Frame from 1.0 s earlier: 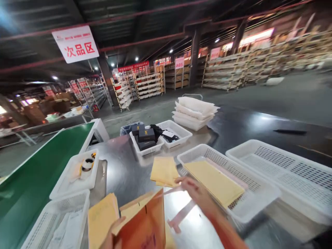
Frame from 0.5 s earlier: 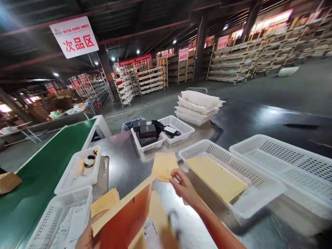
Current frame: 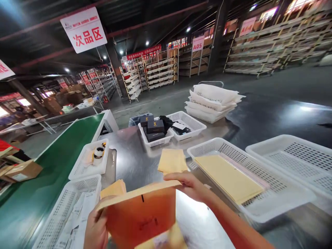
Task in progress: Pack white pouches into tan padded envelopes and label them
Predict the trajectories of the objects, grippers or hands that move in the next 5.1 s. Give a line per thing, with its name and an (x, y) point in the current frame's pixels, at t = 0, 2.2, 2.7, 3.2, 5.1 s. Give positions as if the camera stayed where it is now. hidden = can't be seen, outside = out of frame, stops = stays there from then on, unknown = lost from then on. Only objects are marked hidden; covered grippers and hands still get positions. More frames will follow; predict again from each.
large tan padded envelope: (141, 214) outside hidden hidden hidden
large tan padded envelope: (165, 240) (165, 240) (155, 222) (161, 231) (157, 215)

